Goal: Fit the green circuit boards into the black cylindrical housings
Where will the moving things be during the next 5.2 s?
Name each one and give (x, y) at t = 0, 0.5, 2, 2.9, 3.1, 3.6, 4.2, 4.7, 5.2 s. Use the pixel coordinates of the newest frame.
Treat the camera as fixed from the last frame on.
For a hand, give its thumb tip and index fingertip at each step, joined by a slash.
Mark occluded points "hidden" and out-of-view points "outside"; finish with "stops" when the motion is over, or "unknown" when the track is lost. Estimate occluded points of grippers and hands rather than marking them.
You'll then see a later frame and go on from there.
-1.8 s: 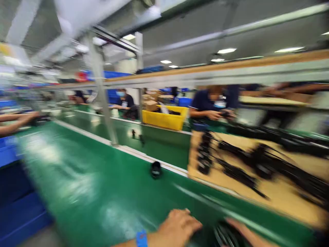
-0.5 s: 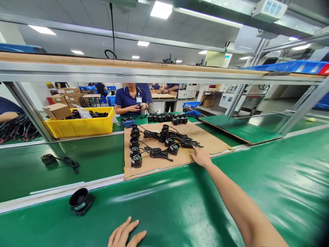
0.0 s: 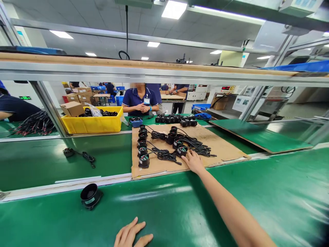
green circuit board with black cable: (69, 152) (69, 152) (102, 141) outside outside outside outside outside outside

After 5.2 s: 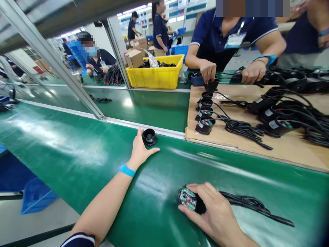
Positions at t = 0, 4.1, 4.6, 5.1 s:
green circuit board with black cable: (188, 199) hidden hidden (200, 195)
black cylindrical housing: (150, 137) hidden hidden (198, 197)
left hand: (158, 148)/(140, 127) (180, 189)/(172, 149) (180, 190)/(170, 147) (178, 184)/(169, 147)

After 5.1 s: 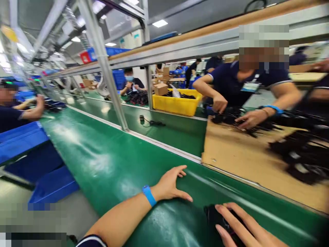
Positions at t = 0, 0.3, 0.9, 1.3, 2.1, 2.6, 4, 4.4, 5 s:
green circuit board with black cable: (218, 218) (220, 223) (204, 212) (207, 213) (202, 208) (201, 191) (228, 141) stops
black cylindrical housing: (215, 220) (218, 223) (203, 213) (206, 214) (201, 207) (201, 191) (226, 144) stops
green circuit board with black cable: (142, 119) (142, 119) (142, 119) (142, 119) (142, 119) (142, 119) (169, 123) (194, 155) (212, 229)
left hand: (194, 203)/(187, 165) (194, 198)/(186, 164) (195, 197)/(186, 162) (190, 185)/(188, 164) (211, 230)/(204, 193) (211, 207)/(207, 183) (174, 125)/(173, 120) (203, 163)/(200, 148) outside/(218, 226)
right hand: (217, 218)/(207, 203) (203, 224)/(203, 205) (199, 213)/(198, 203) (206, 240)/(212, 191) (238, 212)/(236, 209) (256, 207)/(247, 199) unknown

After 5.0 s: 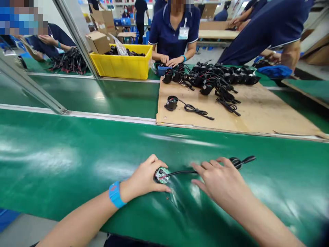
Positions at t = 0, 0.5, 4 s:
left hand: (170, 195)/(167, 170) (165, 191)/(168, 169) (106, 145)/(108, 132)
right hand: (194, 178)/(194, 169) (170, 178)/(169, 172) (157, 143)/(145, 141)

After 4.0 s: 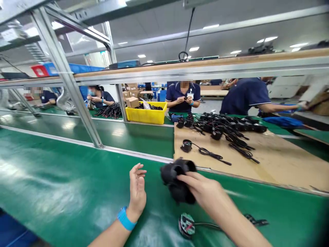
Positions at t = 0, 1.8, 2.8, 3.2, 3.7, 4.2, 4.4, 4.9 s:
green circuit board with black cable: (187, 224) (187, 224) (191, 219) (193, 211) (180, 213) (181, 214) (179, 211) (176, 211)
bunch of four black housings: (179, 180) (154, 170) stops
black cylindrical housing: hidden outside (167, 196) (178, 220) (179, 223) (181, 223) (177, 213) (176, 212)
right hand: (180, 180)/(168, 177) outside (189, 232)/(191, 212) (191, 225)/(194, 201) (178, 227)/(180, 205) (179, 234)/(179, 207) (177, 230)/(179, 202) (218, 223)/(214, 211)

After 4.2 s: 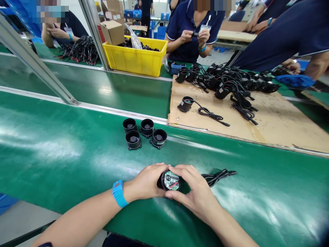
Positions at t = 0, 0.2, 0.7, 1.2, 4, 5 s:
green circuit board with black cable: (171, 180) (168, 175) (164, 172) (164, 173) (171, 183) (170, 181)
black cylindrical housing: (168, 181) (166, 175) (164, 174) (164, 173) (171, 185) (172, 181)
left hand: (173, 199)/(176, 174) (172, 195)/(175, 166) (170, 193)/(170, 161) (172, 197)/(172, 162) (181, 207)/(177, 166) (174, 203)/(174, 173)
right hand: (167, 197)/(170, 172) (165, 193)/(170, 168) (205, 179)/(202, 169) (205, 175)/(204, 173) (202, 182)/(200, 174) (217, 183)/(217, 185)

